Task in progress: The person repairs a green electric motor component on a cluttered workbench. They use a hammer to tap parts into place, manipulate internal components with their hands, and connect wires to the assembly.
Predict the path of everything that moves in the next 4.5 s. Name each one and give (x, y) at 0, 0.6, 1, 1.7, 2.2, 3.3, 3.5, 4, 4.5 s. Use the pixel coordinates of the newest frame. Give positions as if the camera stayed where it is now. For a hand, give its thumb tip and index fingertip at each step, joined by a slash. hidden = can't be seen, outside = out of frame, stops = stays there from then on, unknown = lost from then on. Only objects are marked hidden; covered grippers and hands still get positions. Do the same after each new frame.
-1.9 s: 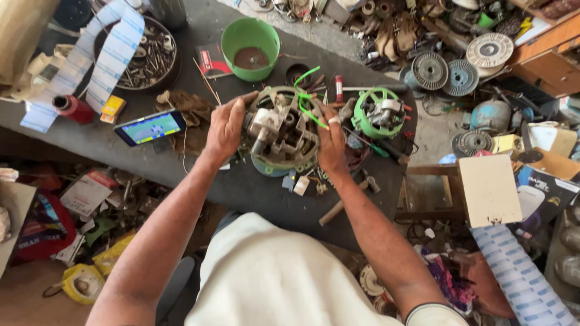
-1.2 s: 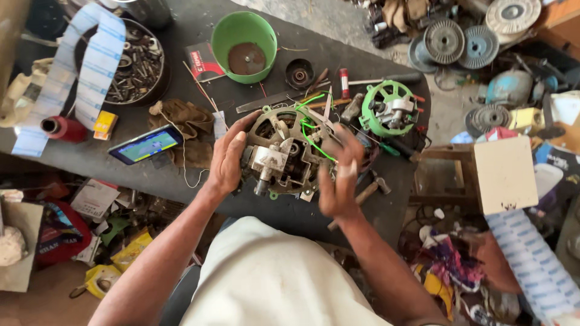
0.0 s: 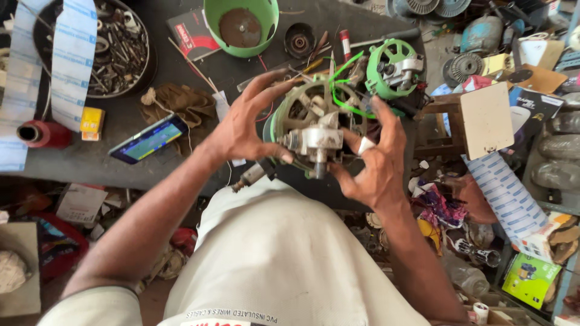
pale green motor housing with gearbox and green wires: (314, 125) (314, 130) (312, 134) (309, 140) (317, 137) (308, 133) (308, 136) (313, 138) (314, 136)
left hand: (287, 159)/(289, 80) (283, 98)/(280, 83) (289, 88)/(293, 100) (296, 96)/(295, 97) (304, 98)/(302, 105) (272, 170)/(262, 142) (275, 174)/(260, 145) (281, 184)/(263, 158) (306, 191)/(282, 177)
right hand: (328, 166)/(345, 133) (374, 133)/(367, 120) (366, 134)/(348, 127) (356, 142)/(345, 134) (368, 135)/(356, 124) (355, 161)/(357, 138) (346, 169)/(352, 137) (347, 176)/(357, 138) (354, 155)/(354, 127)

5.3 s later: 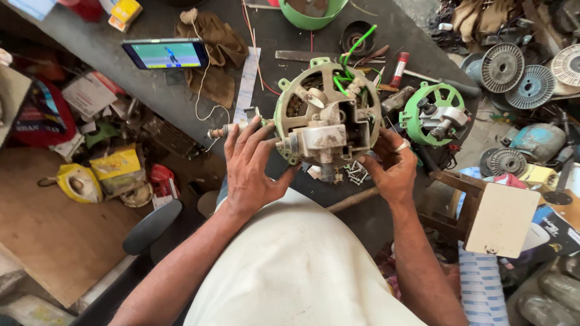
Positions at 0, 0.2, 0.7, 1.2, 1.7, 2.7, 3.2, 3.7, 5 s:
pale green motor housing with gearbox and green wires: (328, 113) (331, 116) (334, 121) (334, 125) (331, 131) (322, 128) (319, 123) (319, 121) (326, 124)
wooden-handled hammer: (360, 197) (360, 197) (367, 199) (369, 209) (442, 190) (374, 139) (398, 147) (399, 199) (424, 174)
left hand: (295, 163)/(278, 140) (296, 162)/(281, 138) (300, 166)/(288, 140) (308, 172)/(284, 147) (299, 173)/(284, 151) (297, 172)/(278, 146) (296, 170)/(277, 142) (295, 168)/(274, 139) (296, 165)/(276, 136)
right hand: (359, 157)/(375, 128) (363, 158)/(378, 129) (376, 189)/(405, 195) (380, 199)/(389, 200) (458, 201)/(452, 173) (377, 165)/(385, 117) (382, 166)/(388, 123) (398, 211)/(406, 180) (402, 177)/(420, 150)

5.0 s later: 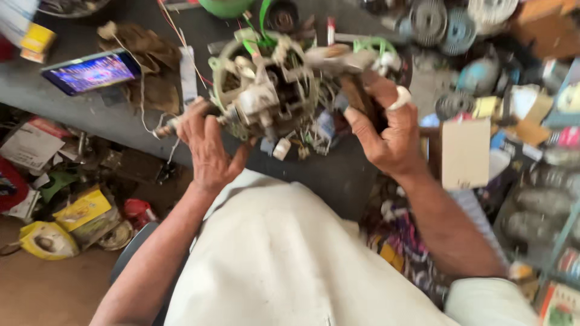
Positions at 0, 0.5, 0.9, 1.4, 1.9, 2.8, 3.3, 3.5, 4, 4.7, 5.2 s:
wooden-handled hammer: (355, 91) (356, 162) (351, 180) stops
small metal bolt: hidden hidden hidden hidden (323, 157) (293, 160) (288, 171) (289, 171) (277, 179) (252, 144) (238, 147)
left hand: (249, 138)/(219, 113) (252, 138)/(220, 107) (246, 140)/(214, 106) (158, 73)/(135, 36) (126, 39)/(119, 25) (293, 175)/(292, 164) (285, 164)/(281, 157) (288, 172)/(288, 164) (275, 167)/(275, 168) (222, 149)/(223, 132) (228, 152)/(238, 140)
right hand: (349, 114)/(357, 83) (342, 163)/(357, 151) (312, 129)/(316, 120) (325, 134)/(327, 124) (320, 155)/(328, 151) (298, 165)/(296, 160) (292, 173)/(291, 169) (291, 176)/(291, 173) (284, 183)/(283, 178) (258, 148)/(255, 144) (249, 150)/(248, 141)

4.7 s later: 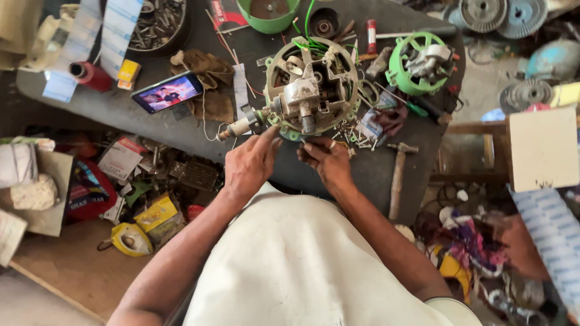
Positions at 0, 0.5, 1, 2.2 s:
small metal bolt: (304, 142) (291, 143) (289, 139) (297, 143)
left hand: (276, 142)/(277, 126) (281, 145)/(290, 133) (290, 143)/(291, 134) (295, 145)/(293, 139)
right hand: (309, 145)/(307, 142) (301, 147)/(300, 140) (296, 144)/(298, 136) (297, 145)/(296, 140)

